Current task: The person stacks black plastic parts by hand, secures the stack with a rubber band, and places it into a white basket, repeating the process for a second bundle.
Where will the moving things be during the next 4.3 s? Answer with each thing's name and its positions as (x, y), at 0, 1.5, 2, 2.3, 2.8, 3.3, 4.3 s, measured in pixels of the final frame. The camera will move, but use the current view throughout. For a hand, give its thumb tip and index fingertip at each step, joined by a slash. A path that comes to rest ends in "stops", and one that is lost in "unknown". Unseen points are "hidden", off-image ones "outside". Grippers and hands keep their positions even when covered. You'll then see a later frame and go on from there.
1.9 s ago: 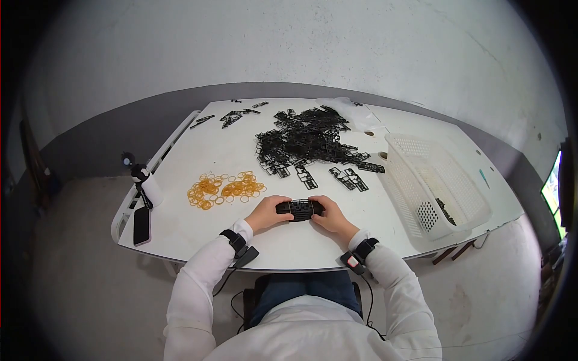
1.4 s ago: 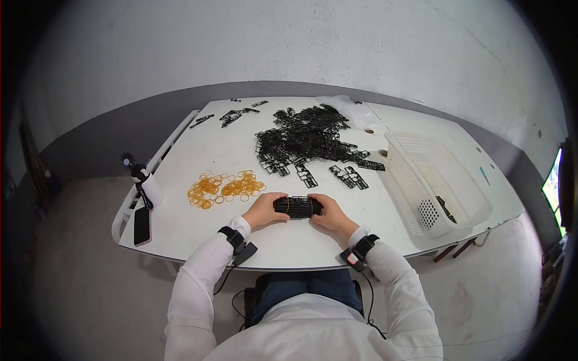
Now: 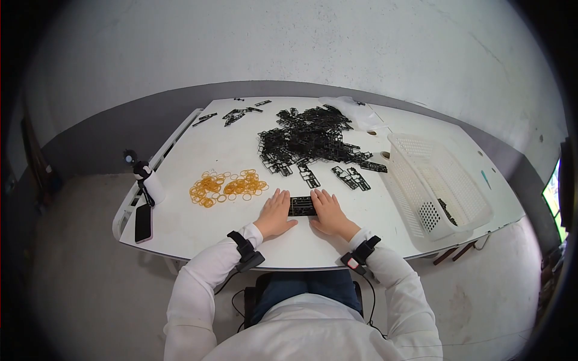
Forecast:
rubber-banded bundle of black plastic parts: (303, 206) (298, 208) (300, 221) (303, 221) (441, 158) (426, 187) (431, 203)
left hand: (295, 222)/(285, 192) (277, 218)/(279, 199) (280, 235)/(282, 215) (291, 237)/(294, 208) (286, 233)/(286, 208) (291, 218)/(293, 200) (291, 222)/(295, 205)
right hand: (312, 220)/(314, 192) (324, 216)/(319, 198) (319, 230)/(312, 207) (320, 230)/(308, 212) (448, 159)/(442, 150) (431, 191)/(421, 184) (432, 203)/(429, 198)

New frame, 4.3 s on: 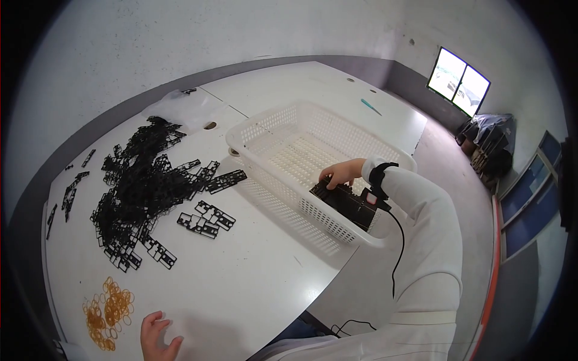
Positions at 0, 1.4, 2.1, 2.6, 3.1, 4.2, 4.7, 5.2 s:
unbanded stack of black plastic parts: hidden hidden hidden hidden (161, 269) (139, 310) stops
black plastic frame part: hidden hidden hidden hidden hidden (165, 280) (166, 267) (144, 320)
left hand: (181, 344)/(168, 326) (186, 331)/(175, 315) (165, 314)/(161, 312) (162, 313)/(160, 311) (156, 312)/(151, 303) (120, 303)/(132, 289) (119, 301)/(133, 290) (118, 307)/(126, 290)
right hand: (327, 191)/(319, 180) (161, 195)/(158, 175) (136, 208)/(126, 202) (165, 242)/(150, 234) (174, 279)/(167, 265) (163, 305)/(157, 290) (184, 271)/(185, 261) (157, 326)/(140, 309)

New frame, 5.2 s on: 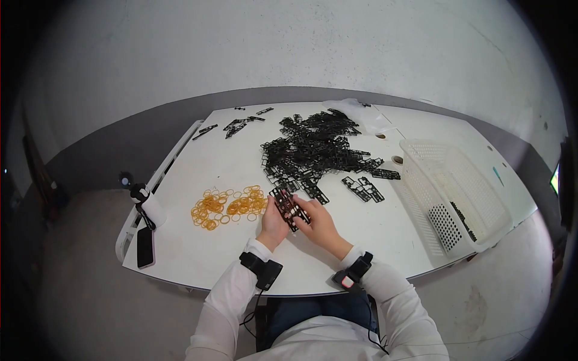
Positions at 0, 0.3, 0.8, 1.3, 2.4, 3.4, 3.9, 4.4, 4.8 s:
unbanded stack of black plastic parts: (284, 208) (289, 207) (291, 210) (279, 210) (288, 208) (303, 220) (309, 224) (297, 217) (292, 216)
black plastic frame part: (314, 190) (314, 190) (314, 190) (314, 192) (318, 190) (321, 230) (313, 235) (316, 204) (312, 208)
left hand: (268, 195)/(287, 189) (270, 196)/(290, 191) (283, 198)/(297, 194) (274, 197)/(282, 192) (283, 193)/(291, 190) (289, 200)/(313, 205) (294, 202)/(316, 205) (275, 198)/(298, 204) (268, 199)/(291, 203)
right hand: (297, 220)/(297, 201) (293, 225)/(291, 205) (292, 228)/(289, 208) (317, 200)/(321, 189) (336, 193)/(331, 187) (314, 206)/(310, 197) (312, 208)/(310, 201) (325, 199)/(326, 189) (313, 215)/(316, 200)

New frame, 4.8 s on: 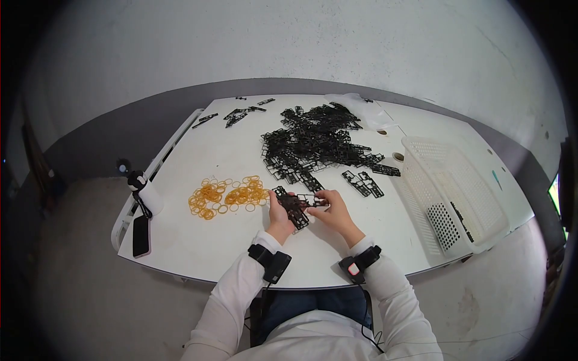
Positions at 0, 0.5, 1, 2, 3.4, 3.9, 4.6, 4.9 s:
unbanded stack of black plastic parts: (292, 208) (293, 208) (292, 207) (291, 205) (274, 202) (282, 203) (281, 204) (279, 199)
black plastic frame part: (312, 183) (312, 183) (312, 183) (312, 183) (307, 181) (311, 178) (292, 197) hidden
left hand: (268, 190)/(291, 194) (269, 189)/(292, 196) (269, 192)/(294, 194) (280, 187)/(296, 195) (280, 195)/(275, 190) (287, 197)/(283, 192) (263, 187)/(281, 191) (257, 190)/(286, 191)
right hand: (313, 207)/(316, 192) (308, 215)/(305, 203) (302, 210)/(299, 195) (298, 221)/(291, 204) (308, 195)/(316, 185) (319, 187)/(322, 180) (299, 205)/(296, 188) (293, 211)/(289, 196)

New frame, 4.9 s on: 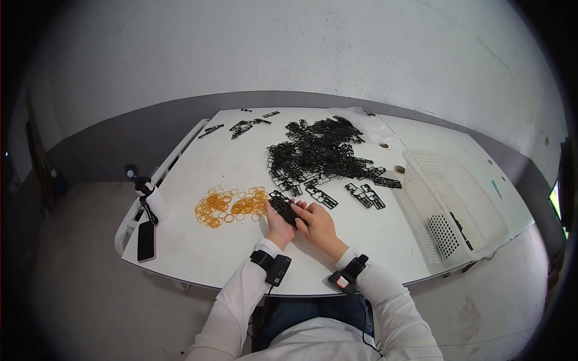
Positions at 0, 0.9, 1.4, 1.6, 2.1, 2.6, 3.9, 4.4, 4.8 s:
unbanded stack of black plastic parts: (285, 209) (289, 210) (289, 210) (289, 210) (305, 209) (299, 207) (280, 211) stops
black plastic frame part: (359, 195) (359, 195) (359, 195) (359, 195) (359, 195) (359, 195) (311, 206) (317, 206) (328, 203)
left hand: (264, 200)/(292, 201) (288, 198)/(292, 201) (291, 199)/(292, 202) (291, 200)/(292, 201) (311, 213)/(309, 206) (308, 212)/(305, 205) (284, 205)/(281, 201) stops
right hand: (299, 220)/(295, 207) (298, 226)/(297, 210) (298, 228)/(300, 213) (299, 228)/(300, 214) (314, 212)/(314, 196) (321, 201)/(324, 186) (316, 221)/(316, 217) (318, 220)/(325, 214) (333, 214)/(337, 201)

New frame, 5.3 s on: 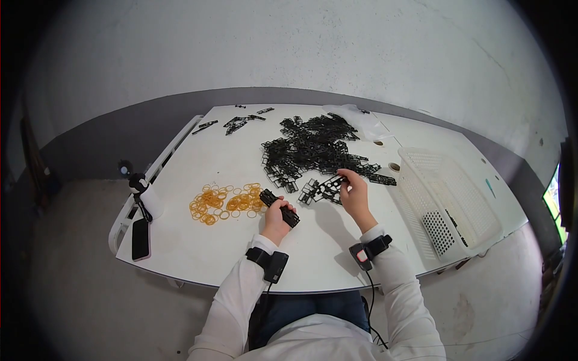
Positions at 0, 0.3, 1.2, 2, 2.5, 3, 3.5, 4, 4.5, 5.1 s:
black plastic frame part: (329, 188) (324, 217) (324, 210) hidden hidden hidden hidden hidden hidden hidden
black plastic frame part: (309, 191) (309, 191) (309, 191) (309, 191) (309, 191) (309, 191) (311, 211) (311, 209) (306, 213) (292, 194)
left hand: (285, 203)/(281, 198) (286, 203)/(282, 198) (270, 193)/(275, 196) (252, 197)/(277, 191) (259, 193)/(280, 195) (276, 193)/(280, 196) (280, 197)/(280, 200) (284, 197)/(284, 201) (271, 193)/(273, 198) (250, 196)/(277, 188)
right hand: (343, 184)/(341, 172) (326, 197)/(317, 192) (328, 221)/(328, 208) (283, 211)/(274, 200) (283, 214)/(276, 203) (298, 206)/(292, 195) (314, 224)/(311, 217) (312, 229)/(312, 221) (318, 223)/(317, 216) (299, 207)/(296, 192)

